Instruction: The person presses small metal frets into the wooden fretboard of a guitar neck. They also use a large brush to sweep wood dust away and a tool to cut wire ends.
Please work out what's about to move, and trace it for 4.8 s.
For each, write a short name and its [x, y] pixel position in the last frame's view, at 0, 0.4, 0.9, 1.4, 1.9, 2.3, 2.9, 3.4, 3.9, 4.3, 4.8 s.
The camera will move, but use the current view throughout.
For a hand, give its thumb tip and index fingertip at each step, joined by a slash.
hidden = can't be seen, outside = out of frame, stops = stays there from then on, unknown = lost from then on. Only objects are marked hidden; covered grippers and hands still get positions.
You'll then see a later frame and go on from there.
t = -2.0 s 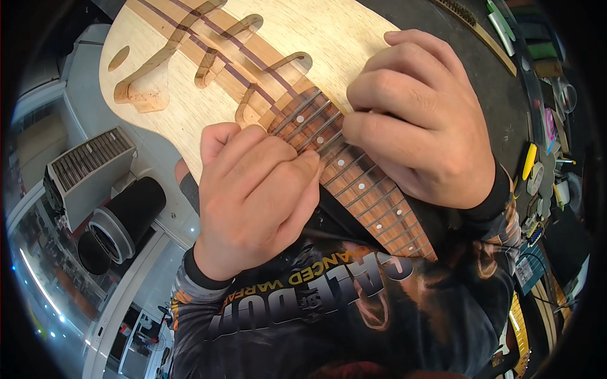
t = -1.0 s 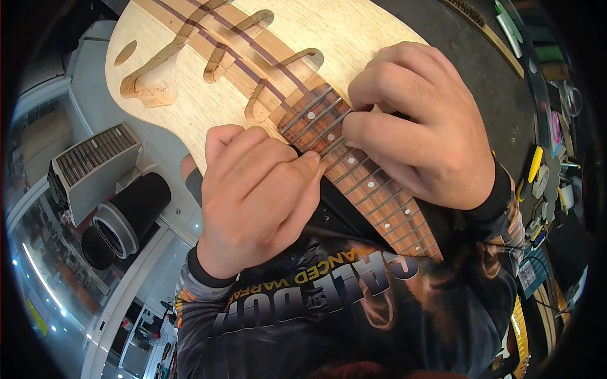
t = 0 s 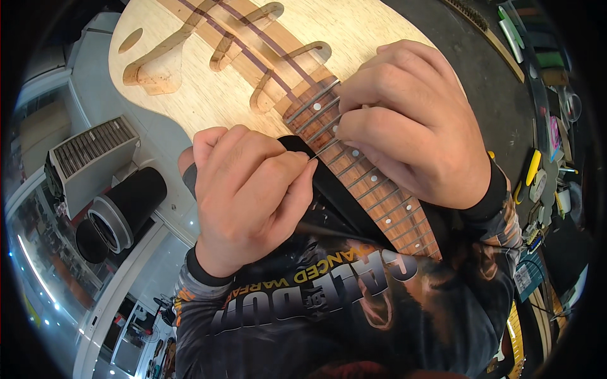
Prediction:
thin metal scraper blade: [324, 149] [331, 159] [332, 151] [334, 152] [335, 159] [85, 112] [189, 107] [195, 94] [190, 92] [177, 98] [165, 100]
large yellow-handled brush: hidden hidden hidden hidden hidden [465, 168] [479, 151] [408, 201] [485, 117] [464, 120] [453, 121]
left hand: [298, 162]/[300, 158] [307, 169]/[308, 164] [309, 170]/[310, 168] [311, 171]/[309, 168] [311, 173]/[309, 169] [110, 149]/[120, 144] [192, 110]/[197, 112] [198, 97]/[203, 99] [193, 95]/[197, 96] [174, 109]/[178, 110] [169, 102]/[173, 102]
right hand: [362, 142]/[358, 125] [362, 146]/[360, 134] [367, 145]/[359, 129] [365, 148]/[357, 132] [367, 146]/[354, 133] [455, 53]/[452, 21] [474, 142]/[485, 119] [458, 107]/[455, 77] [480, 20]/outside outside [478, 21]/outside

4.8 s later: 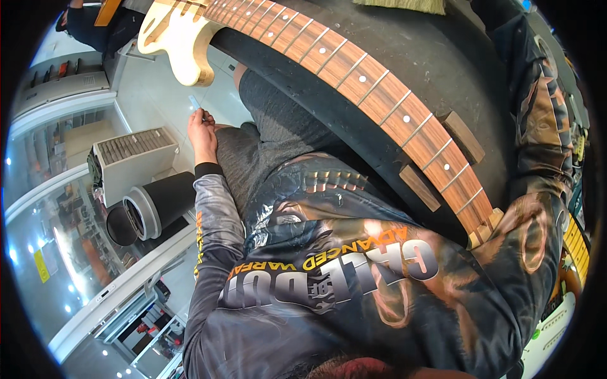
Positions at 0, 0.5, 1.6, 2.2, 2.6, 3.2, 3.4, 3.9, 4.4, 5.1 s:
thin metal scraper blade: [194, 103] [203, 105] hidden hidden hidden [219, 104] [217, 98] [209, 103] [216, 99] [157, 137]
large yellow-handled brush: [403, 4] [376, 9] outside [388, 2] [388, 3] outside outside outside outside [464, 24]
left hand: [197, 105]/[202, 106] [203, 102]/[208, 102] [211, 105]/[216, 106] [212, 106]/[218, 106] [214, 105]/[220, 106] [215, 102]/[221, 103] [215, 101]/[221, 100] [208, 108]/[214, 109] [214, 109]/[221, 110] [165, 140]/[169, 138]
right hand: outside outside outside outside outside outside outside outside outside [465, 28]/[445, 3]

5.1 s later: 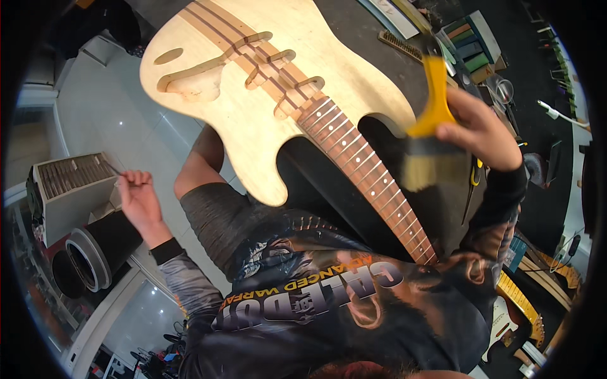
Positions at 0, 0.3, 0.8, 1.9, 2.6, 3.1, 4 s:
thin metal scraper blade: [113, 169] [151, 165] [339, 162] [347, 156] [348, 158] [347, 151] [347, 143]
large yellow-handled brush: [434, 129] [447, 113] stops
left hand: [122, 174]/[126, 171] [118, 137]/[126, 130] [313, 170]/[317, 160] [325, 175]/[334, 157] [324, 176]/[336, 158] [324, 163]/[335, 153] [319, 160]/[328, 149]
right hand: [435, 134]/[423, 101] [443, 155]/[440, 129] [384, 144]/[386, 77] [363, 153]/[363, 135] [364, 156]/[363, 135] [362, 150]/[363, 130] [369, 140]/[368, 114]

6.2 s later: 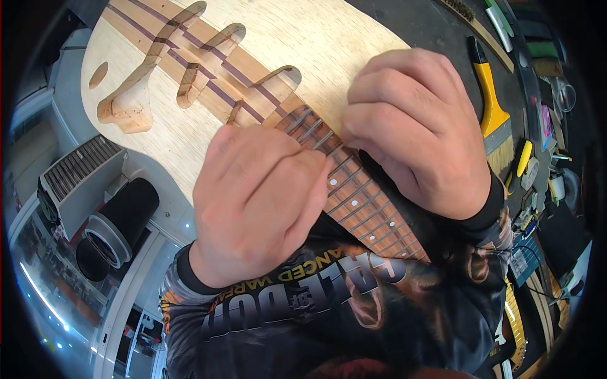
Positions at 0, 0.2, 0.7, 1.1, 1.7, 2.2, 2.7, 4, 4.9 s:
thin metal scraper blade: [335, 150] [332, 149] [329, 148] [319, 139] [312, 142] [319, 142] [321, 136] [319, 125] [312, 127]
left hand: [306, 158]/[317, 158] [313, 167]/[315, 153] [300, 156]/[311, 153] [295, 151]/[301, 150] [292, 154]/[295, 155] [293, 150]/[299, 150] [294, 145]/[299, 145] [281, 145]/[287, 136] [282, 145]/[287, 141]
right hand: [362, 137]/[356, 120] [360, 135]/[356, 118] [357, 134]/[351, 119] [349, 131]/[343, 114] [344, 137]/[335, 114] [348, 130]/[338, 111] [349, 122]/[341, 103] [350, 113]/[337, 88] [345, 122]/[330, 100]

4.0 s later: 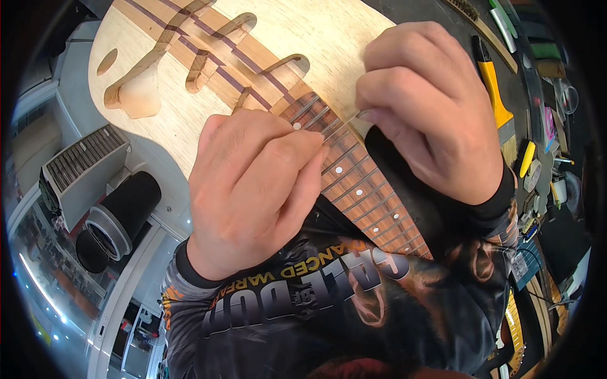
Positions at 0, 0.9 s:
right hand: [372, 117]/[365, 93] [366, 125]/[356, 103]

